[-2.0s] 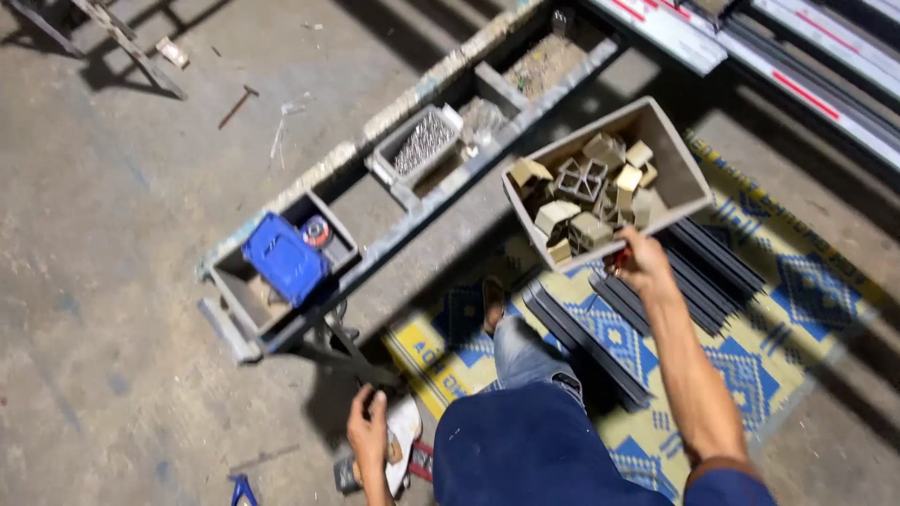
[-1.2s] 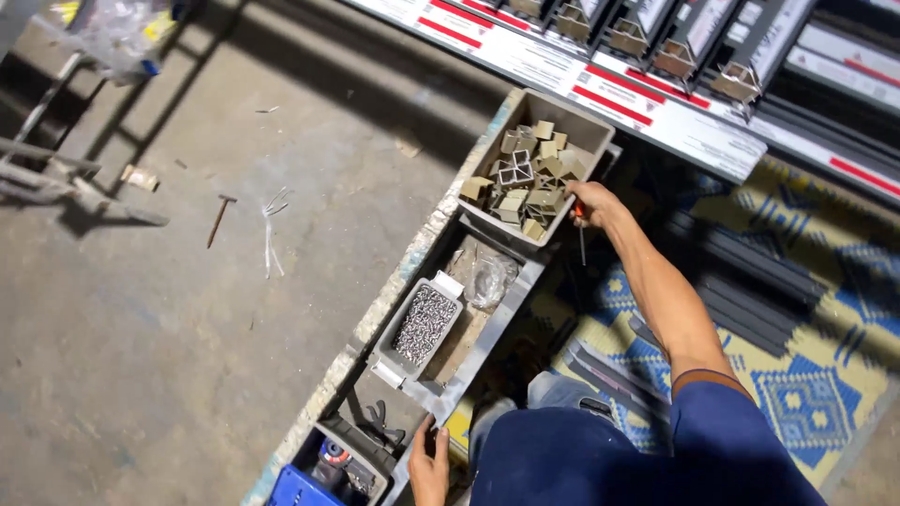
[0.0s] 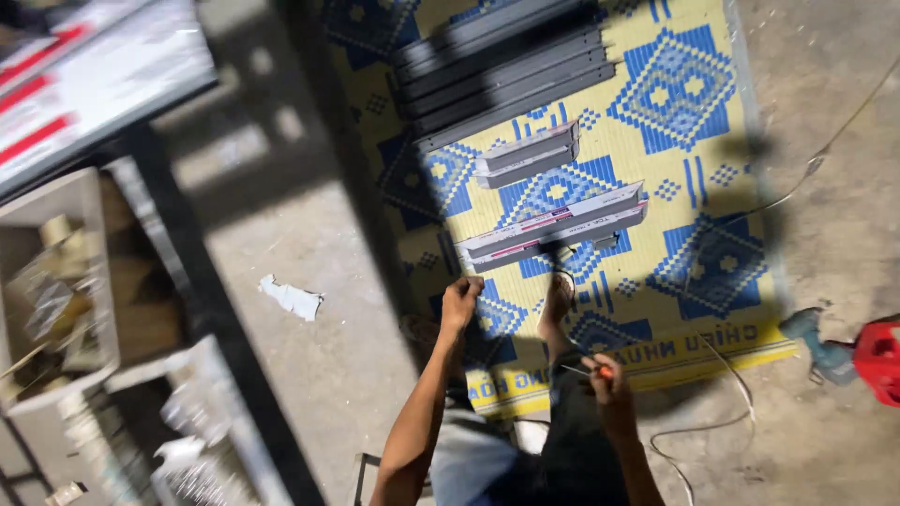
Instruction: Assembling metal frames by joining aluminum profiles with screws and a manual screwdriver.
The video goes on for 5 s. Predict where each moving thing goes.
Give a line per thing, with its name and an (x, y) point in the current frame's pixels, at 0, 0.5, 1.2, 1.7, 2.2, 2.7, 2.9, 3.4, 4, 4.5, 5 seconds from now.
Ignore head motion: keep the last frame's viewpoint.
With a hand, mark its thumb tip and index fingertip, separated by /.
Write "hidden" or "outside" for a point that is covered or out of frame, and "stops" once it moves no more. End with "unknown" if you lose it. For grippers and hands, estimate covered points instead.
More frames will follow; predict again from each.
orange-handled screwdriver: (599, 372) (549, 330) (633, 272) (440, 410) outside outside outside outside (62, 405) (117, 498) (171, 487)
short mitered aluminum profile: (526, 146) (515, 144) (512, 242) (357, 446) outside outside outside (104, 204) (142, 310) (103, 374) (148, 387)
left hand: (477, 281)/(484, 285) (501, 182)/(494, 174) (481, 266)/(477, 291) outside outside (248, 384)/(253, 372) (241, 445)/(243, 431) (257, 435)/(251, 429) (276, 422)/(283, 404) outside outside
right hand: (595, 373)/(595, 359) (550, 327)/(548, 327) (613, 275)/(605, 270) (461, 471)/(406, 394) outside outside outside outside outside/(66, 386) outside/(14, 409) (4, 455)/(94, 400)

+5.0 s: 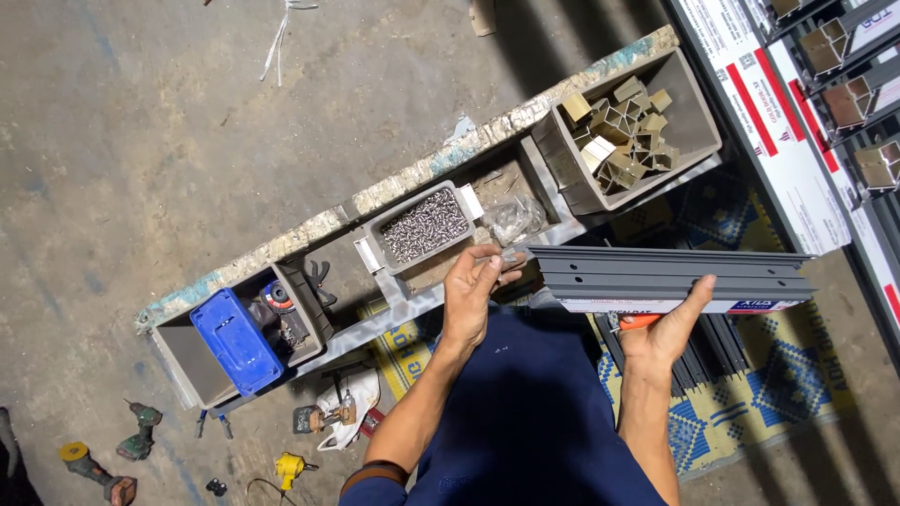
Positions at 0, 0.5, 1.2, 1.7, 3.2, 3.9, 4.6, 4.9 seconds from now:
orange-handled screwdriver: (636, 322) (627, 318) (616, 314) (613, 311) (609, 321) (651, 279) (685, 339) (691, 341)
short mitered aluminum profile: (672, 278) (655, 274) (636, 270) (633, 268) (624, 276) (604, 316) (651, 313) (658, 316)
left hand: (497, 256)/(500, 249) (494, 251)/(496, 253) (493, 254)/(495, 255) (486, 252)/(490, 247) (503, 265)/(508, 281) (561, 210)/(560, 225) (495, 236)/(497, 233) (506, 225)/(505, 226)
right hand: (715, 271)/(678, 257) (698, 264)/(653, 261) (671, 252)/(633, 266) (668, 250)/(631, 269) (654, 257)/(622, 280) (594, 366)/(616, 273) (631, 363)/(676, 285) (639, 363)/(681, 287)

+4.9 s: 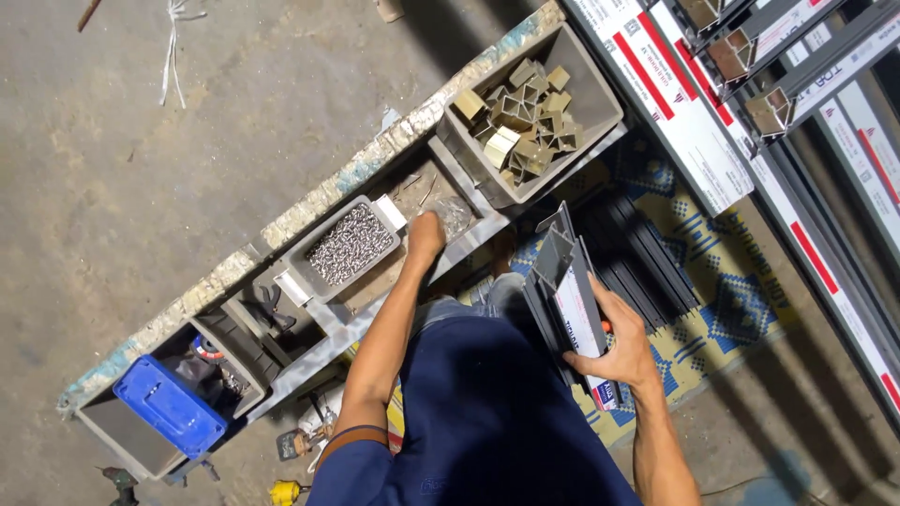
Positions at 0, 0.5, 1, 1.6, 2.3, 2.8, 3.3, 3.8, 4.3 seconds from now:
orange-handled screwdriver: (606, 326) (645, 306) (678, 251) (611, 245) (528, 299) (527, 294) (539, 263) (602, 248) (671, 231)
short mitered aluminum profile: (574, 306) (610, 290) (639, 243) (571, 244) (494, 295) (491, 288) (504, 256) (594, 196) (689, 186)
left hand: (435, 227)/(435, 228) (452, 230)/(451, 222) (438, 237)/(433, 235) (454, 255)/(450, 243) (416, 272)/(409, 263) (415, 272)/(411, 266) (490, 274)/(469, 233) (438, 235)/(447, 228) (439, 222)/(437, 221)
right hand: (564, 356)/(590, 275) (617, 352)/(613, 289) (638, 289)/(651, 206) (584, 292)/(575, 207) (498, 345)/(493, 254) (497, 338)/(496, 248) (500, 298)/(513, 224) (582, 203)/(593, 175) (700, 167)/(688, 160)

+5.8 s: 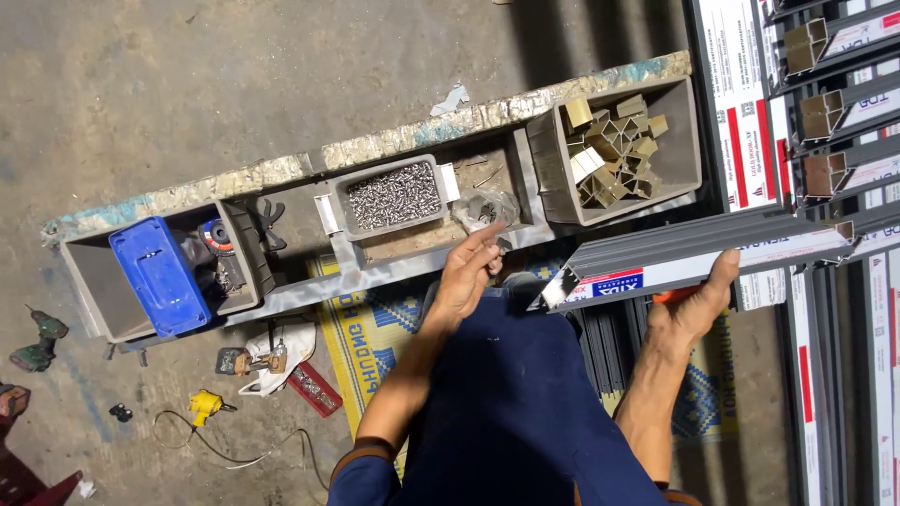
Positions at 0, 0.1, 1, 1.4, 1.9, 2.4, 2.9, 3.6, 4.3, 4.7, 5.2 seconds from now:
orange-handled screwdriver: (672, 295) (662, 295) (615, 306) (614, 309) (643, 318) (683, 327) (689, 302) (680, 291) (681, 290) (721, 276) (763, 262)
short mitered aluminum profile: (692, 257) (681, 259) (642, 272) (643, 270) (669, 284) (717, 296) (719, 268) (713, 258) (715, 257) (739, 260) (725, 266)
metal corner bracket: hidden hidden hidden hidden hidden hidden hidden hidden hidden (586, 112) (626, 110)
small metal alignment plate: hidden (509, 245) (511, 265) hidden hidden hidden hidden hidden hidden hidden hidden
small metal alignment plate: hidden hidden hidden hidden hidden hidden (525, 269) (545, 273) (554, 277) hidden hidden
left hand: (498, 249)/(503, 226) (503, 252)/(506, 238) (508, 261)/(504, 255) (523, 278)/(520, 273) (483, 210)/(490, 206) (483, 217)/(480, 219) (503, 261)/(502, 254) (535, 269)/(534, 273) (554, 274)/(553, 275) (580, 149)/(585, 126) (605, 106)/(601, 102)
right hand: (736, 255)/(700, 237) (716, 251)/(696, 252) (679, 256)/(660, 261) (664, 257)/(656, 258) (709, 272)/(691, 269) (773, 288)/(739, 286) (767, 269)/(754, 245) (754, 258)/(749, 232) (769, 238)/(737, 236) (781, 236)/(750, 239) (728, 257)/(724, 220)

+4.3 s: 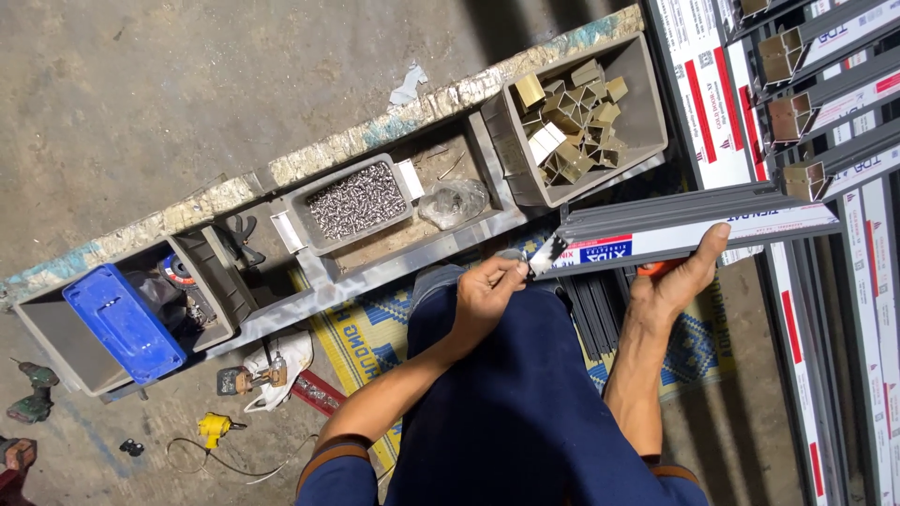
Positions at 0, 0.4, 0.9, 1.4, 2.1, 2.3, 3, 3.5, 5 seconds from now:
orange-handled screwdriver: (652, 268) (693, 246) (735, 223) (730, 213) (709, 221) (699, 221) hidden hidden hidden
short mitered aluminum profile: (682, 231) (725, 225) (720, 229) (721, 225) (698, 237) (679, 232) (844, 195) (845, 155) (360, 233)
metal corner bracket: hidden (535, 91) (578, 83) (639, 109) (634, 117) (647, 122) outside outside (309, 142)
metal corner bracket: hidden hidden hidden hidden hidden hidden (571, 126) (612, 225) hidden
left hand: (526, 265)/(526, 264) (535, 131)/(536, 107) (553, 83)/(549, 78) (616, 121)/(609, 97) (619, 130)/(615, 103) (630, 127)/(634, 114) (576, 134)/(555, 106) (607, 243)/(587, 213) (397, 318)/(364, 317)
right hand: (733, 207)/(703, 205) (749, 196)/(719, 202) (699, 223)/(692, 183) (695, 231)/(671, 177) (669, 241)/(651, 183) (668, 233)/(651, 184) (842, 181)/(814, 169) (859, 155)/(825, 124) (331, 244)/(368, 221)

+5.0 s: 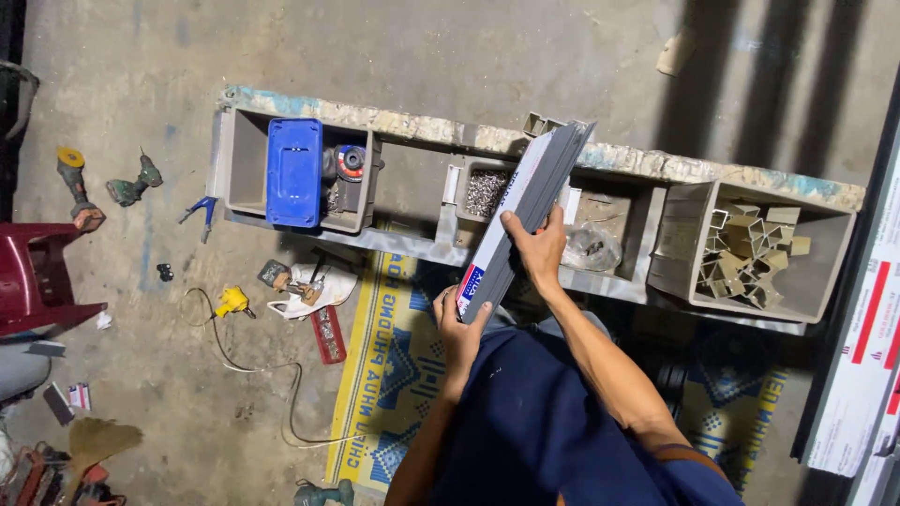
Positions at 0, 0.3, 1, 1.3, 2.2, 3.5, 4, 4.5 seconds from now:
orange-handled screwdriver: hidden hidden (516, 222) (514, 226) (552, 257) (656, 255) (556, 291) (489, 315)
short mitered aluminum profile: (523, 218) (503, 219) (501, 211) (495, 209) (418, 182) stops
metal corner bracket: (540, 126) (507, 127) (500, 121) (510, 122) (408, 96) (421, 97) hidden hidden
left hand: (490, 305)/(464, 287) (475, 297)/(457, 280) (470, 290)/(451, 273) (459, 285)/(435, 268) (417, 262)/(389, 253) (525, 211)/(518, 200) (467, 298)/(473, 293) (422, 305)/(426, 303)
right hand: (502, 211)/(535, 213) (476, 214)/(515, 212) (488, 213)/(517, 201) (490, 217)/(517, 195) (542, 256)/(546, 224) (663, 262)/(657, 246) (565, 296)/(557, 279) (498, 324)/(498, 310)

